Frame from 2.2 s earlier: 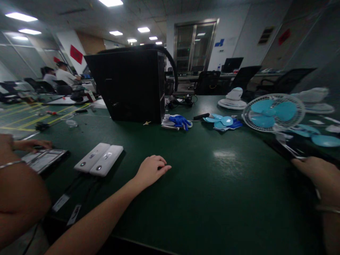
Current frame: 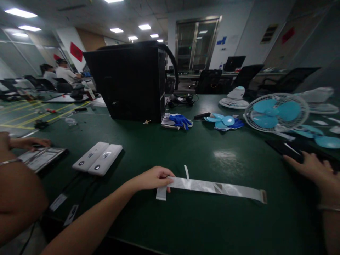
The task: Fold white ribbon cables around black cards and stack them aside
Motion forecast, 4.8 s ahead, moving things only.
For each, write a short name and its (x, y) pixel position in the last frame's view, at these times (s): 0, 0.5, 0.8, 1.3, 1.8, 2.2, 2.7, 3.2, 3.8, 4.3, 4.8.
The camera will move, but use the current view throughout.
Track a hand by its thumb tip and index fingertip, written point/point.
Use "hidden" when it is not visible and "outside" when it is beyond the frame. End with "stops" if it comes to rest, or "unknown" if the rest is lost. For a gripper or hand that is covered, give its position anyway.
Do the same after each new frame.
white ribbon cable: (209, 187) (210, 190) (210, 191) (207, 192) (204, 197) (202, 188) (199, 176) stops
glossy black card: (305, 157) (299, 158) (296, 158) (217, 156) (189, 169) stops
left hand: (174, 181)/(177, 182) (174, 183)/(178, 184) (174, 183)/(177, 185) (174, 190)/(171, 192) (170, 196)/(169, 195) (172, 187)/(172, 189) (170, 172)/(173, 169) (173, 175)/(172, 173) (173, 176)/(172, 174) (173, 176)/(172, 175) (168, 167)/(164, 171)

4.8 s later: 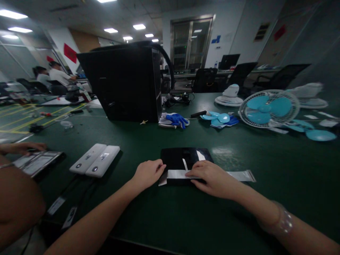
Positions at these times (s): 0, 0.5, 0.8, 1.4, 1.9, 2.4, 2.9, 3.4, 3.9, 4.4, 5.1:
left hand: (166, 166)/(162, 170) (166, 166)/(162, 171) (167, 167)/(162, 172) (174, 180)/(167, 170) (173, 186)/(168, 173) (171, 185)/(169, 174) (165, 178)/(168, 174) (167, 177)/(168, 173) stops
right hand: (195, 180)/(186, 176) (195, 184)/(189, 164) (194, 185)/(188, 166) stops

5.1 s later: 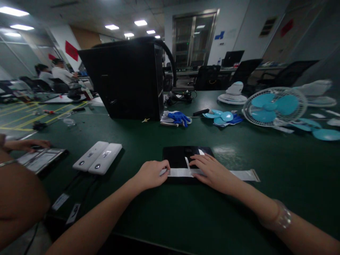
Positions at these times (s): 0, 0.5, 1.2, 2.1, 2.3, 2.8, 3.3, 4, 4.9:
white ribbon cable: (200, 172) (201, 173) (210, 164) (281, 155) (300, 153) (302, 154) (304, 143) (207, 164) (200, 181)
glossy black card: (189, 164) (188, 164) (201, 155) (279, 151) (303, 150) (309, 154) stops
left hand: (168, 172)/(169, 170) (175, 181)/(170, 172) (168, 163)/(164, 168) (170, 169)/(164, 173) (169, 169)/(163, 173) (169, 169)/(163, 173) (169, 169)/(163, 173) (159, 149)/(170, 156) (173, 178)/(170, 181)
right hand: (195, 176)/(189, 166) (195, 186)/(188, 166) (203, 170)/(199, 154) unknown

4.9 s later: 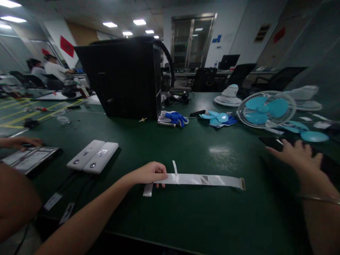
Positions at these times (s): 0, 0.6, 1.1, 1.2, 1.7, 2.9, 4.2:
white ribbon cable: (195, 179) (196, 180) (197, 183) (197, 185) (198, 190) (192, 171) (195, 171)
glossy black card: (299, 153) (295, 153) (229, 149) (212, 148) (182, 163) stops
left hand: (169, 177)/(167, 180) (169, 179)/(167, 182) (169, 182)/(168, 186) (169, 185)/(168, 187) (169, 188)/(167, 189) (169, 171)/(167, 168) (156, 161)/(154, 166)

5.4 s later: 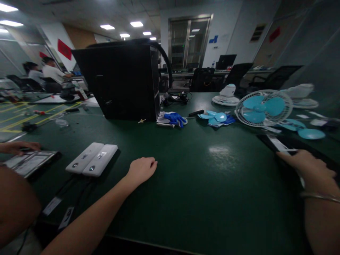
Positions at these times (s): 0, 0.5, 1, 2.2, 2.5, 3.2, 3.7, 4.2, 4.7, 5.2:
white ribbon cable: (287, 152) (291, 153) (291, 152) (200, 174) (199, 182) (202, 185) (203, 185) (203, 186) (203, 187) (192, 168)
glossy black card: (295, 152) (299, 154) (299, 154) (299, 154) (299, 154) (299, 153) (267, 150) (195, 153) (184, 160) (182, 158)
left hand: (157, 162)/(153, 169) (156, 163)/(153, 168) (156, 163)/(153, 169) (167, 170)/(171, 171) (167, 181)/(170, 181) (168, 182)/(166, 182) (168, 182)/(166, 183) (169, 186)/(167, 187) (169, 183)/(167, 183) (165, 167)/(166, 165)
right hand: (275, 148)/(299, 153) (285, 149)/(306, 157) (290, 150)/(306, 155) (201, 181)/(187, 167) (207, 184)/(194, 173) (276, 147)/(296, 149) (248, 147)/(262, 140) (196, 167)/(190, 147) (189, 177)/(181, 155) (193, 173)/(183, 167)

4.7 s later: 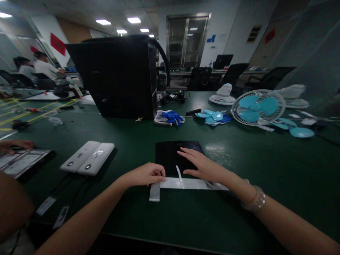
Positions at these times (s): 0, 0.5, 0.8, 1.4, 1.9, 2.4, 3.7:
white ribbon cable: (199, 184) (189, 165) (189, 164) (190, 164) (192, 164) (193, 164) (274, 150)
glossy black card: (181, 158) (180, 156) (180, 156) (180, 156) (180, 156) (180, 157) (280, 147)
left hand: (166, 180)/(164, 181) (162, 164)/(163, 163) (163, 165)/(163, 164) (163, 167)/(164, 166) (157, 160)/(153, 164) (156, 162)/(152, 166) (156, 164)/(153, 168)
right hand: (186, 174)/(178, 152) (189, 170)/(180, 165) (189, 168)/(181, 164) (187, 170)/(180, 164) (188, 172)/(181, 158) (188, 174)/(180, 150) (266, 148)/(285, 147)

